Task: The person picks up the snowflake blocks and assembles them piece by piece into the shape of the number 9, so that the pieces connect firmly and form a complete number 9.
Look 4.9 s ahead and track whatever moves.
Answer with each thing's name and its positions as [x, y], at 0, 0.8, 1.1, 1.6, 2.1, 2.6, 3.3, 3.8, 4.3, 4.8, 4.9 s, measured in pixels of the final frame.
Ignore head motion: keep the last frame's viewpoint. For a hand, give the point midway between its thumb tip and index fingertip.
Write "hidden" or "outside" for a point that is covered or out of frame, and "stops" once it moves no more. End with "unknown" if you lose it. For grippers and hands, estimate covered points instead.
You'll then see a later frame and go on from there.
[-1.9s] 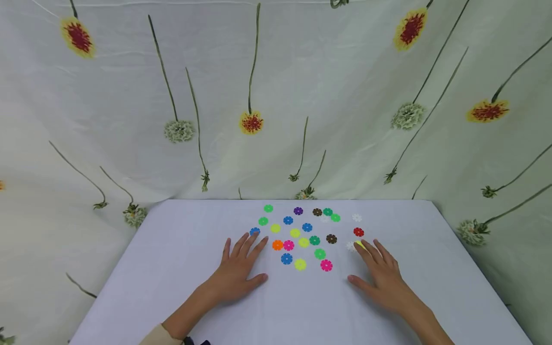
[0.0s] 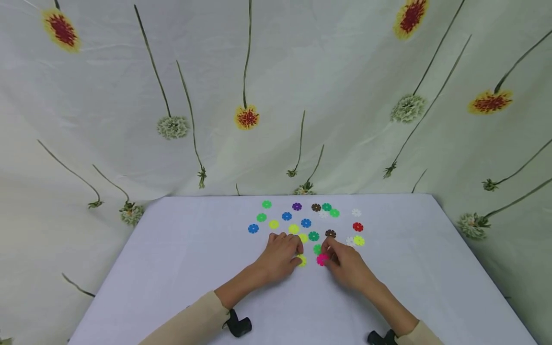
yellow snowflake block: [301, 261] [304, 262] [304, 262] [306, 266] [303, 270] [303, 271] [295, 268] stops
pink snowflake block: [323, 260] [316, 255] [314, 256] [313, 259] [312, 263] [309, 264] [302, 260] stops
right hand: [313, 257] [305, 254] [304, 254] [304, 257] [301, 263] [300, 264] [310, 247] stops

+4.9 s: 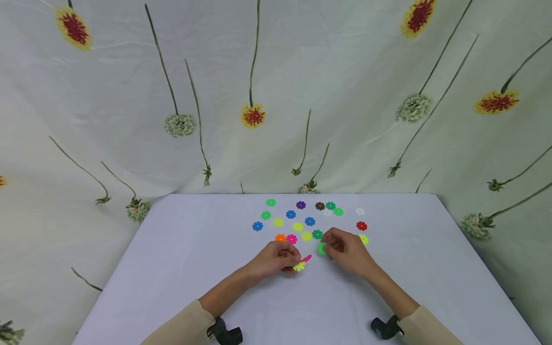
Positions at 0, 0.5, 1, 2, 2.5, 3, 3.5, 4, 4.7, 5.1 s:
yellow snowflake block: [298, 266] [300, 267] [300, 268] [302, 273] [297, 276] [295, 279] [292, 281] stops
pink snowflake block: [306, 258] [308, 259] [307, 260] [307, 265] [303, 267] [300, 270] [296, 271] stops
light green snowflake block: [322, 249] [320, 253] [316, 255] [312, 257] [309, 259] [307, 260] [304, 263] stops
brown snowflake block: [334, 232] [334, 232] [334, 232] [334, 232] [334, 232] [334, 232] [334, 232] [333, 232] [332, 237] [326, 245]
right hand: [311, 245] [310, 248] [306, 249] [302, 251] [299, 252] [300, 253] [315, 239] [324, 232] [323, 234] [319, 242]

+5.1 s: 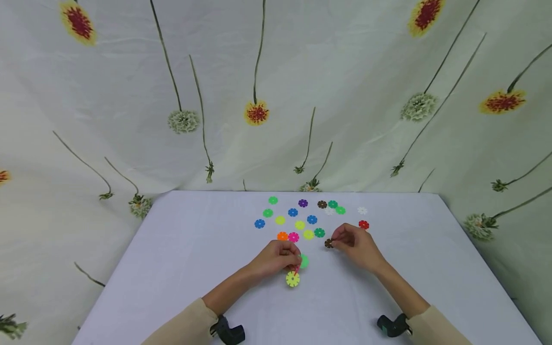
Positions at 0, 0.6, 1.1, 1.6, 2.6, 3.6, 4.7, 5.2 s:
brown snowflake block: [329, 243] [321, 253] [315, 258] [313, 260] [304, 255] [301, 253] [301, 255] [304, 256]
white snowflake block: [356, 238] [356, 238] [356, 238] [356, 238] [356, 238] [356, 237] [344, 244] [332, 251]
right hand: [321, 241] [312, 251] [307, 256] [304, 259] [315, 256] [345, 237] [333, 241] [321, 247]

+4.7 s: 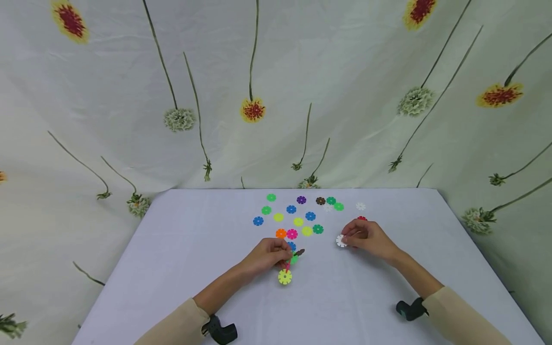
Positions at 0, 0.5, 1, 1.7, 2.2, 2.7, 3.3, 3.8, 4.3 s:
yellow snowflake block: [285, 277] [287, 277] [287, 279] [289, 282] [291, 284] [307, 288] [313, 300] [303, 298] [287, 295]
pink snowflake block: [287, 267] [290, 268] [290, 269] [292, 273] [295, 275] [307, 277] [309, 288] [299, 287] [282, 285]
light green snowflake block: [294, 260] [297, 260] [297, 261] [299, 266] [301, 268] [306, 268] [304, 277] [293, 276] [277, 275]
brown snowflake block: [299, 252] [302, 253] [302, 255] [305, 259] [308, 261] [312, 258] [307, 267] [297, 268] [280, 265]
white snowflake block: [342, 241] [329, 248] [319, 251] [313, 255] [315, 258] [318, 250] [312, 257] [301, 258] [283, 256]
left hand: [282, 254] [285, 255] [285, 257] [288, 260] [291, 262] [295, 261] [298, 254] [288, 254] [270, 253]
right hand: [332, 238] [320, 243] [310, 246] [304, 251] [305, 253] [308, 244] [302, 250] [299, 249] [282, 248]

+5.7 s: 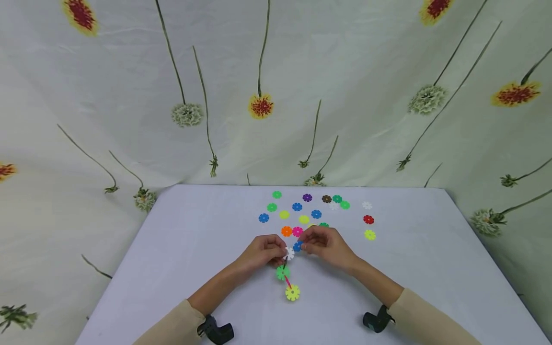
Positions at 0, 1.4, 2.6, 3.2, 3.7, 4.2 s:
dark green snowflake block: [323, 225] [323, 225] [324, 226] [323, 226] [325, 231] [321, 243]
left hand: [276, 250] [288, 255] stops
right hand: [290, 243] [298, 254] [312, 225] [313, 226] [315, 227] [312, 237]

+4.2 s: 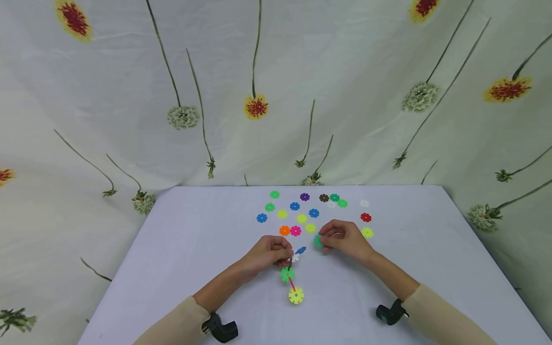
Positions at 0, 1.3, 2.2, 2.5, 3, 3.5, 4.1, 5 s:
yellow snowflake block: [296, 295] [293, 302] [301, 296] [311, 294] [332, 287] [337, 292] [327, 296] [323, 298]
pink snowflake block: [292, 285] [290, 290] [297, 284] [306, 284] [324, 283] [328, 290] [317, 294] [314, 296]
light green snowflake block: [287, 274] [286, 280] [292, 275] [298, 275] [315, 280] [318, 289] [306, 292] [303, 294]
brown snowflake block: [290, 265] [289, 270] [295, 265] [299, 265] [311, 269] [311, 281] [300, 283] [296, 284]
white snowflake block: [295, 257] [295, 263] [300, 258] [302, 257] [305, 261] [304, 272] [293, 275] [289, 276]
blue snowflake block: [301, 250] [302, 256] [305, 253] [306, 250] [307, 251] [305, 261] [294, 264] [290, 265]
dark green snowflake block: [318, 241] [310, 253] [312, 250] [312, 245] [309, 242] [307, 253] [297, 255] [294, 256]
left hand: [283, 253] [284, 257] [288, 253] [290, 251] [293, 253] [294, 248] [285, 251] [281, 252]
right hand: [309, 236] [300, 248] [302, 244] [303, 237] [304, 238] [300, 247] [301, 232] [299, 227]

